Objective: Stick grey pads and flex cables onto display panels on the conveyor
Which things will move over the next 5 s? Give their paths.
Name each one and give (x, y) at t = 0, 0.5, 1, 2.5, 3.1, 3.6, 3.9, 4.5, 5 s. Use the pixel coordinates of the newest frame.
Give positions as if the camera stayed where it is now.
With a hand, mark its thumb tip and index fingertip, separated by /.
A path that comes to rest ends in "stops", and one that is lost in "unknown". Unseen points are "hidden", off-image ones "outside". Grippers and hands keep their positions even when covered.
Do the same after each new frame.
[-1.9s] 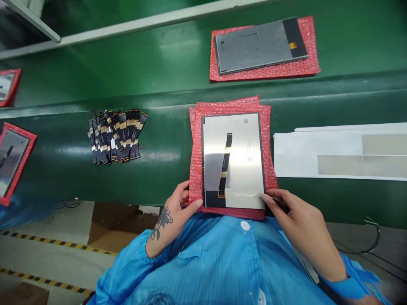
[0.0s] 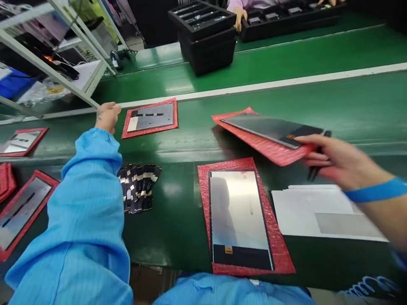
display panel on red bubble wrap: hidden (236, 214) (230, 203) stops
black tweezers: hidden (272, 304) outside outside outside hidden outside outside (309, 259)
grey adhesive pad: (343, 225) (343, 225) (343, 225) (348, 227) (352, 244) (377, 295) (298, 283) (289, 285) (249, 243)
left hand: (126, 101)/(118, 103) (209, 233)/(212, 218) (301, 238)/(298, 229) (349, 247)/(364, 220) (318, 208)/(352, 216) (336, 218)/(315, 220) (276, 284)/(256, 269) (269, 285)/(254, 272) (233, 254)/(231, 264)

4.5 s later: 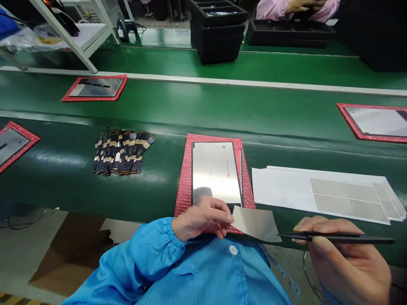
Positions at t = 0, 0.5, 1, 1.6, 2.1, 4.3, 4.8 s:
black tweezers: (337, 238) (274, 216) (275, 220) (274, 221) (275, 221) hidden hidden
grey adhesive pad: (256, 224) (229, 207) (229, 209) (229, 208) (230, 208) (219, 208) (219, 208)
left hand: (240, 221)/(228, 221) (212, 211)/(209, 220) (212, 214)/(210, 223) (212, 213)/(211, 222) (212, 213)/(211, 223) (127, 151)/(122, 154) (118, 150)/(115, 157)
right hand: (313, 235)/(319, 233) (261, 210)/(261, 210) (260, 214)/(260, 215) stops

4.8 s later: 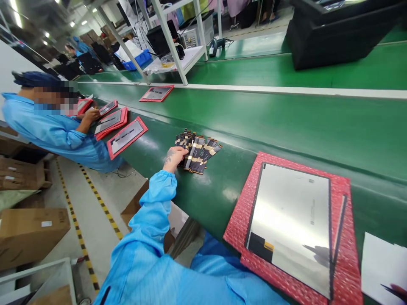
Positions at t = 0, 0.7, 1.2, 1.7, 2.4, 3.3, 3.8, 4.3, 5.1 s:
display panel on red bubble wrap: (293, 225) (293, 225) (287, 214) (288, 215) (288, 214) (286, 214) (285, 216) (265, 212) (245, 125)
black tweezers: hidden (318, 242) (293, 240) (286, 243) (285, 244) (284, 243) outside (333, 292) hidden
black flex cable: hidden (302, 211) (297, 218) (292, 222) (293, 219) (289, 218) (274, 216) (261, 206) (249, 117)
grey adhesive pad: (299, 267) (299, 267) (299, 267) (299, 267) (299, 267) (299, 267) (298, 264) (277, 257) (223, 119)
left hand: (188, 149)/(186, 155) (289, 233)/(269, 245) (262, 251)/(268, 245) (260, 251)/(267, 251) (261, 250)/(267, 250) (265, 254)/(272, 248) (242, 226)/(237, 203) (241, 213)/(243, 213) (237, 96)/(235, 92)

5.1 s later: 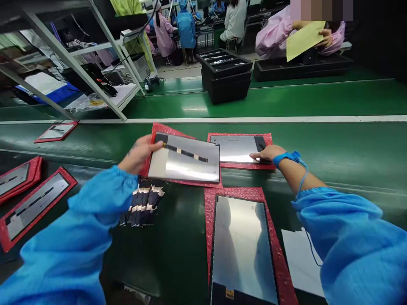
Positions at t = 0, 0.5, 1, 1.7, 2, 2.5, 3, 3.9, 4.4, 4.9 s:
display panel on red bubble wrap: (186, 158) (128, 147) stops
display panel on red bubble wrap: hidden hidden (242, 248) (233, 239) stops
black flex cable: (184, 152) (128, 146) stops
grey adhesive pad: (158, 164) (113, 151) stops
grey adhesive pad: hidden hidden outside outside outside outside outside (297, 274) (242, 281) (241, 291)
left hand: (165, 142)/(163, 138) (141, 119)/(144, 121) (226, 210)/(220, 196) outside outside/(404, 263) outside/(405, 262) outside (286, 288)/(266, 276) (227, 278)/(223, 281) (223, 281)/(221, 259)

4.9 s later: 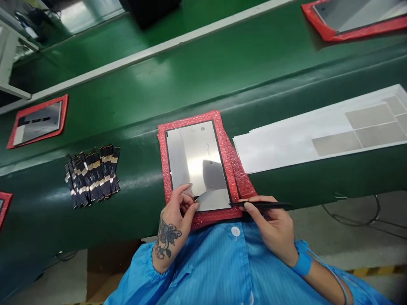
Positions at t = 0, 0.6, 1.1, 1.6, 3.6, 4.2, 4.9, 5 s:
black tweezers: (261, 204) (261, 205) (262, 205) (261, 204) hidden (247, 184) (194, 186) (198, 183)
black flex cable: hidden hidden hidden hidden (71, 191) (45, 186) (193, 172) (197, 169)
grey adhesive pad: (213, 201) (214, 200) (214, 200) (213, 200) (202, 205) stops
left hand: (194, 201)/(190, 187) (195, 203)/(192, 190) (195, 203)/(194, 192) (193, 203)/(188, 198) (93, 193)/(85, 201) (73, 203)/(73, 200) (179, 197)/(185, 197) (177, 201)/(185, 195)

